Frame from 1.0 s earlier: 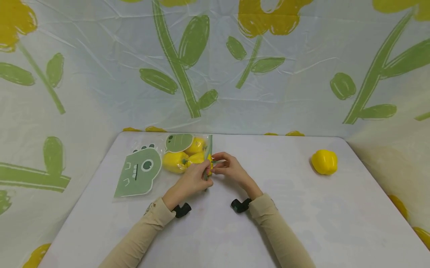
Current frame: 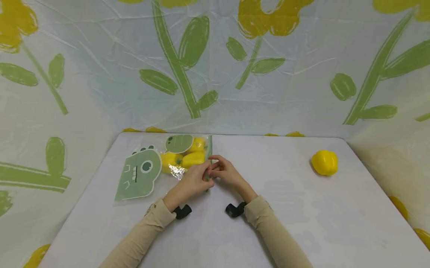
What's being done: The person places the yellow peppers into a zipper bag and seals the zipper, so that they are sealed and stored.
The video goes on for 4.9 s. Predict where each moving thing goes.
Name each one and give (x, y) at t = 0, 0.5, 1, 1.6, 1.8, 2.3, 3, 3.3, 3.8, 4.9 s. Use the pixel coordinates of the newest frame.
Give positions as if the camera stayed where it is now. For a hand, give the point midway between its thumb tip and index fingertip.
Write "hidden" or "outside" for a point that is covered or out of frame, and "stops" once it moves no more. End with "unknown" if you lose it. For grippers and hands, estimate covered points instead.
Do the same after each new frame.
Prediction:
yellow bell pepper: (325, 162) (325, 162) (325, 162) (325, 162) (323, 162) (320, 163) (294, 131) (270, 126) (227, 147) (213, 155)
right hand: (210, 165) (228, 157) (290, 133) (341, 151) (336, 154) (327, 156) (297, 125) (274, 119) (230, 140) (217, 149)

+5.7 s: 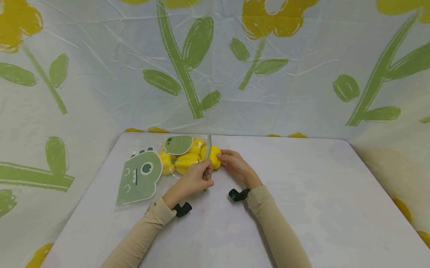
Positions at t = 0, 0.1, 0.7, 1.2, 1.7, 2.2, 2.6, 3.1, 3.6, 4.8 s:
yellow bell pepper: (211, 156) (211, 156) (211, 156) (205, 156) (199, 154) stops
left hand: (211, 179) (211, 179) (210, 179) (210, 178) (210, 179) (209, 179) (209, 179) (210, 180) (211, 181) (219, 180)
right hand: (218, 155) (217, 155) (214, 156) (210, 155) (210, 155) (209, 157) (208, 157) (212, 157) stops

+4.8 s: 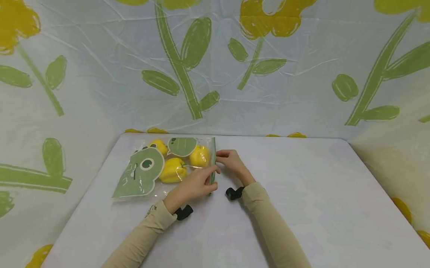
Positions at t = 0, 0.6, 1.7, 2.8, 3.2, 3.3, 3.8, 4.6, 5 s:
left hand: (218, 180) (207, 187) (214, 189) stops
right hand: (214, 157) (222, 173) (217, 194) (217, 182) (215, 167) (214, 164) (215, 155) (213, 140) (215, 155)

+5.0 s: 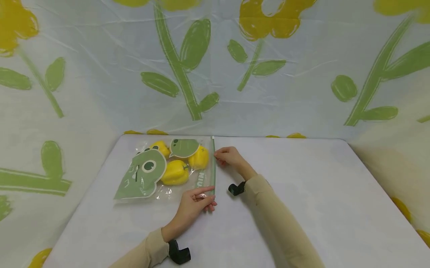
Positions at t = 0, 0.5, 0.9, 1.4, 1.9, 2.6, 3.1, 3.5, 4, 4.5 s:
clear zipper bag with green dinosaur print: (169, 167) (169, 168) (169, 167) (169, 168) (168, 168) (170, 168) (204, 168) (224, 167) stops
yellow bell pepper: (198, 157) (198, 157) (198, 157) (198, 157) (198, 157) (199, 157) (228, 157) (249, 156) stops
yellow bell pepper: (175, 173) (175, 173) (175, 173) (175, 173) (175, 173) (176, 172) (208, 172) (229, 170) stops
yellow bell pepper: (160, 148) (160, 148) (160, 148) (160, 148) (160, 148) (161, 148) (190, 148) (210, 146) stops
left hand: (216, 194) (215, 194) (216, 194) (189, 181) (124, 158) (133, 163) (167, 161) (187, 156) stops
right hand: (215, 156) (215, 172) (214, 169) (215, 169) (215, 168) (217, 167) (247, 167) (267, 166) stops

